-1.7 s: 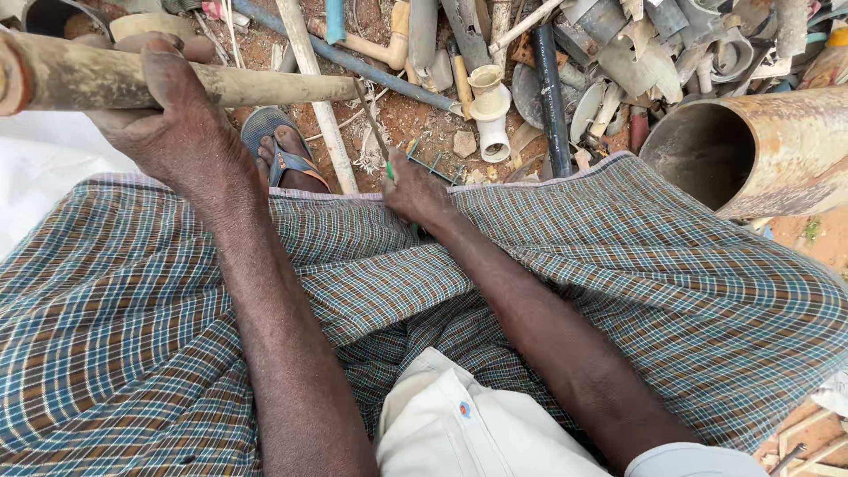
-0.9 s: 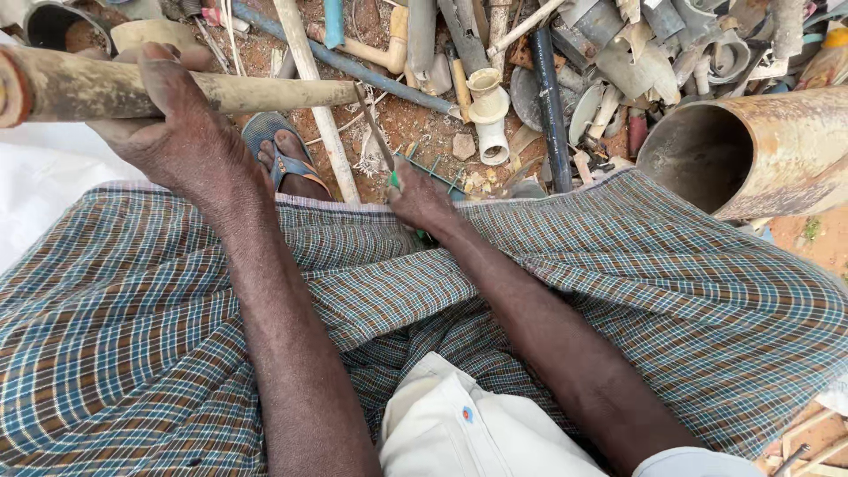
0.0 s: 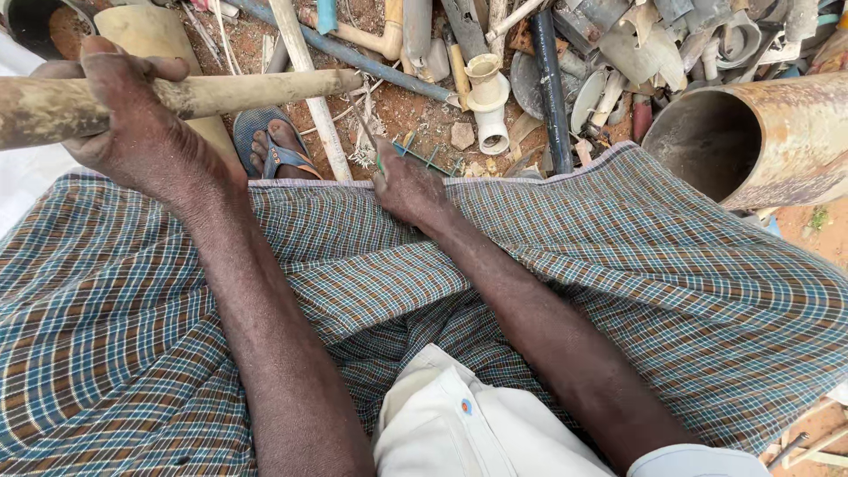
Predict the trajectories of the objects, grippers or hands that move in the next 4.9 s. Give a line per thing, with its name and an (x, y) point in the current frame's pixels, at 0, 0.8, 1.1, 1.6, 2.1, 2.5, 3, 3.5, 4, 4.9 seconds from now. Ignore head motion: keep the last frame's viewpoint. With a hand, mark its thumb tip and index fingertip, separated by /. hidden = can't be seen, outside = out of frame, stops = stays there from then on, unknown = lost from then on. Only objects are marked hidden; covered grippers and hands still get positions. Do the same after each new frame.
long dirty beige pipe: (205, 95) (211, 96) (205, 90) (207, 93) (202, 87) (214, 94) (209, 90) (214, 81) (205, 91) (211, 92)
left hand: (105, 68)/(89, 68) (120, 52)/(102, 63) (118, 54)/(84, 53) (121, 51)/(95, 53) (122, 49)/(102, 59) (131, 42)/(118, 56) (131, 40)/(125, 53) (136, 38)/(116, 48) (112, 40)/(99, 45) (137, 44)/(114, 48)

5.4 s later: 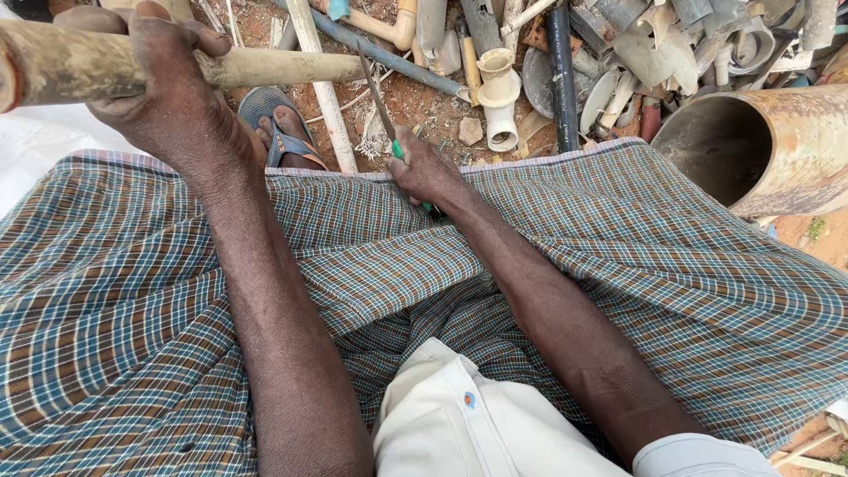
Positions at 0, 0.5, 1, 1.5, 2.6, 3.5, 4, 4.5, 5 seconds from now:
long dirty beige pipe: (232, 68) (239, 62) (248, 60) (256, 53) (249, 62) (310, 52) (347, 56) (442, 55) (396, 72)
large knife with green handle: (387, 122) (389, 118) (393, 119) (397, 115) hidden (488, 41) outside (834, 114) (827, 115)
left hand: (153, 9)/(143, 28) (173, 12)/(126, 10) (198, 24)/(132, 3) (205, 24)/outside (199, 12)/(167, 11) outside outside (422, 13)/outside (363, 36)/outside
right hand: (392, 161)/(397, 125) (393, 159)/(398, 124) (395, 156)/(403, 120) (394, 158)/(399, 126) (390, 179)/(402, 147) (476, 94)/(505, 35) outside/(842, 84) (806, 114)/(786, 119) (796, 122)/(777, 136)

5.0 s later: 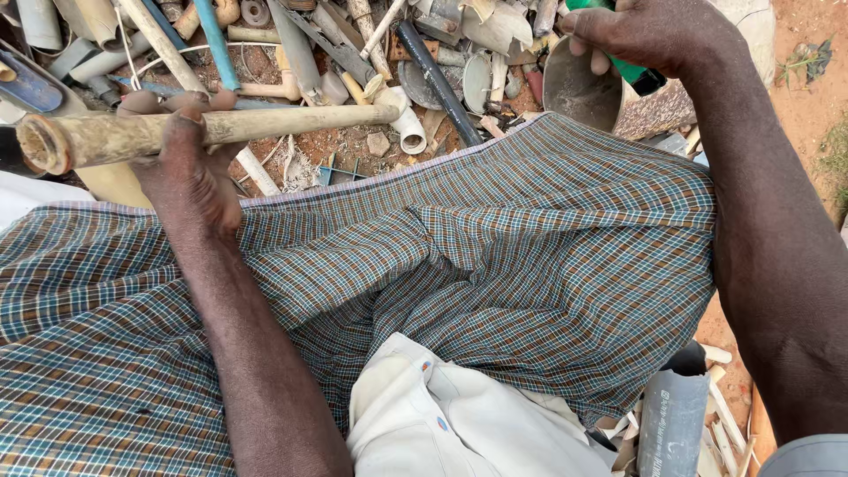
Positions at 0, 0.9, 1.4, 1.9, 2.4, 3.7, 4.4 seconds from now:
long dirty beige pipe: (238, 126) (235, 120) (345, 105) (544, 46) outside (680, 13) (649, 28)
large knife with green handle: (590, 11) (642, 108) (663, 148) (593, 209) (545, 251) (629, 103) (630, 118)
left hand: (191, 112)/(151, 94) (196, 101)/(167, 84) (276, 109)/(261, 104) (482, 48)/(461, 23) outside (639, 44)/(642, 9) (610, 51)/(609, 25)
right hand: (567, 27)/(573, 44) outside/(625, 29) (588, 212)/(590, 200) (536, 282)/(541, 270) (539, 277)/(541, 266) (604, 141)/(629, 116) (612, 142)/(638, 119)

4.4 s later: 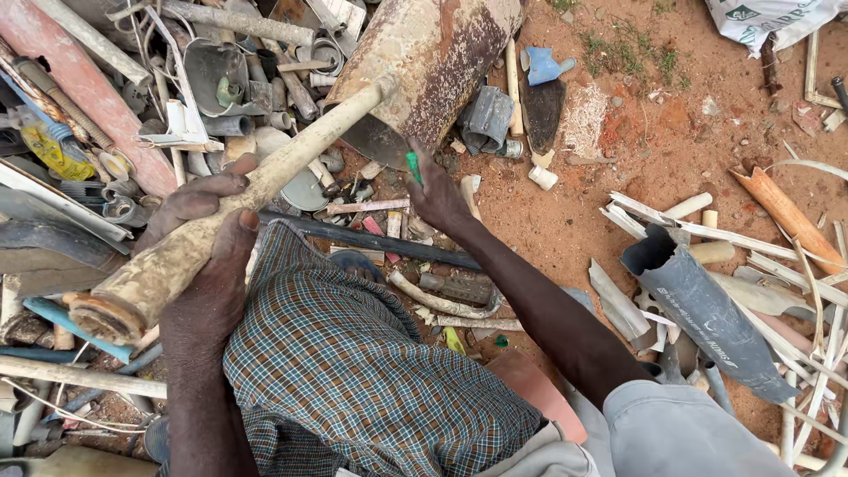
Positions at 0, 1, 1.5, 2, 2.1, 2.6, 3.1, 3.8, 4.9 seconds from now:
long dirty beige pipe: (272, 175) (284, 173) (299, 184) (306, 188) (309, 194) (283, 185) (258, 186) (244, 183) (277, 193)
large knife with green handle: (404, 143) (408, 125) (381, 156) (403, 132) (429, 126) (405, 143) (365, 157) (416, 131) (416, 112)
left hand: (257, 218)/(226, 216) (286, 236)/(263, 235) (296, 246)/(271, 239) (307, 260)/(281, 243) (308, 259)/(284, 241) (284, 233)/(251, 221) (223, 213)/(195, 195) (201, 212)/(183, 204) (261, 248)/(237, 231)
right hand: (405, 174)/(413, 136) (417, 171)/(417, 134) (404, 179)/(401, 142) (418, 166)/(422, 132) (428, 161)/(433, 127) (411, 174)/(415, 146) (385, 182)/(388, 144) (418, 172)/(425, 142) (417, 153)/(420, 119)

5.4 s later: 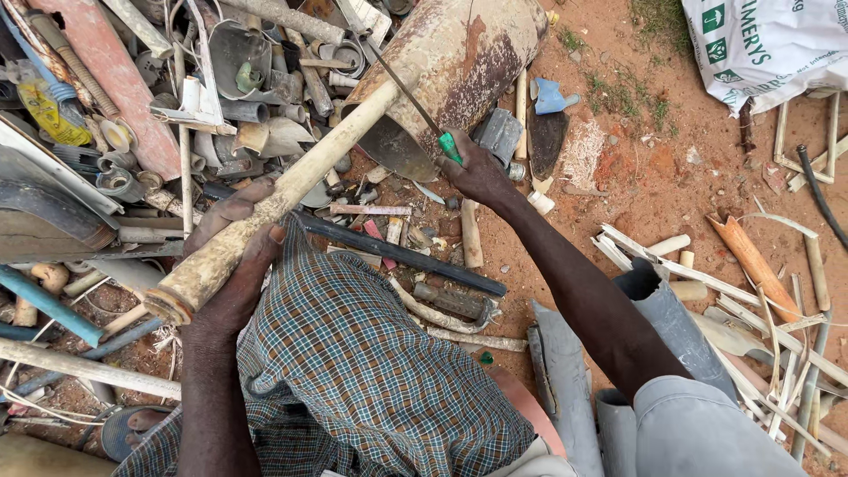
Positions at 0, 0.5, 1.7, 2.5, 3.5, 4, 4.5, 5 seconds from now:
long dirty beige pipe: (294, 183) (288, 197) (288, 185) (282, 181) (286, 182) (278, 192) (272, 202) (282, 195)
large knife with green handle: (431, 123) (430, 121) (517, 24) (458, 58) (467, 51) (453, 78) (435, 103) (440, 104)
left hand: (282, 230)/(258, 210) (280, 233)/(258, 211) (282, 246)/(257, 214) (279, 254)/(255, 224) (231, 236)/(215, 223) (194, 232)/(218, 232) (178, 244)/(225, 238) (187, 249)/(227, 244)
right hand: (437, 154)/(445, 126) (437, 158)/(449, 137) (483, 102)/(493, 84) (463, 117)/(475, 110) (473, 122)/(481, 120) (464, 147)/(474, 142) (457, 160)/(467, 150) (450, 158)/(462, 143)

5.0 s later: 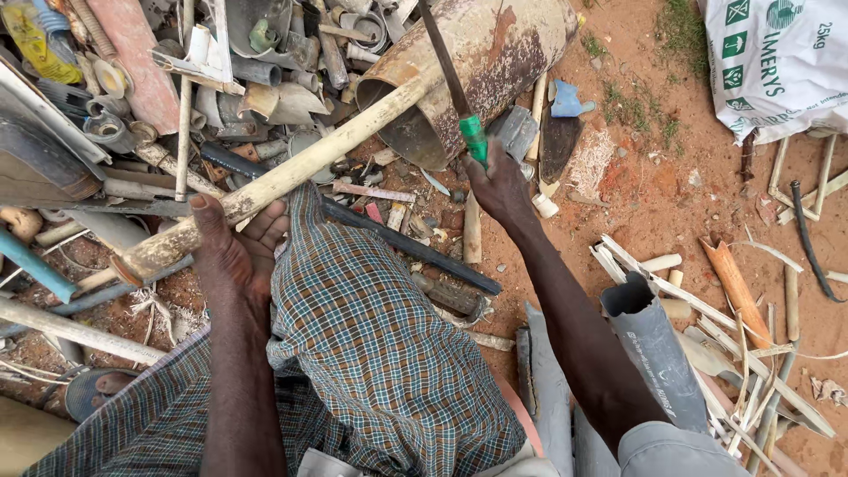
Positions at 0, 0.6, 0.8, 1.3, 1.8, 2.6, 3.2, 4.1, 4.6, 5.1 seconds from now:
long dirty beige pipe: (292, 172) (276, 177) (279, 171) (264, 173) (272, 175) (293, 186) (309, 164) (319, 193) (319, 186) (324, 187)
large knife with green handle: (460, 101) (465, 96) (546, 81) (547, 67) (532, 43) (452, 125) (473, 72) (428, 108) (427, 93) (467, 77)
left hand: (189, 217)/(225, 216) (211, 200)/(214, 185) (233, 209)/(219, 186) (219, 201)/(226, 193) (222, 199)/(230, 185) (234, 204)/(255, 195) (251, 226)/(272, 213) (270, 237)/(296, 233) (273, 241)/(296, 241) (278, 242)/(294, 241)
right hand: (463, 156)/(476, 143) (477, 156)/(487, 146) (481, 152)/(491, 142) (494, 135)/(505, 121) (504, 126)/(511, 121) (454, 167)/(466, 159) (461, 149)/(470, 146) (442, 146)/(459, 131) (436, 145)/(451, 142) (458, 140)/(475, 125)

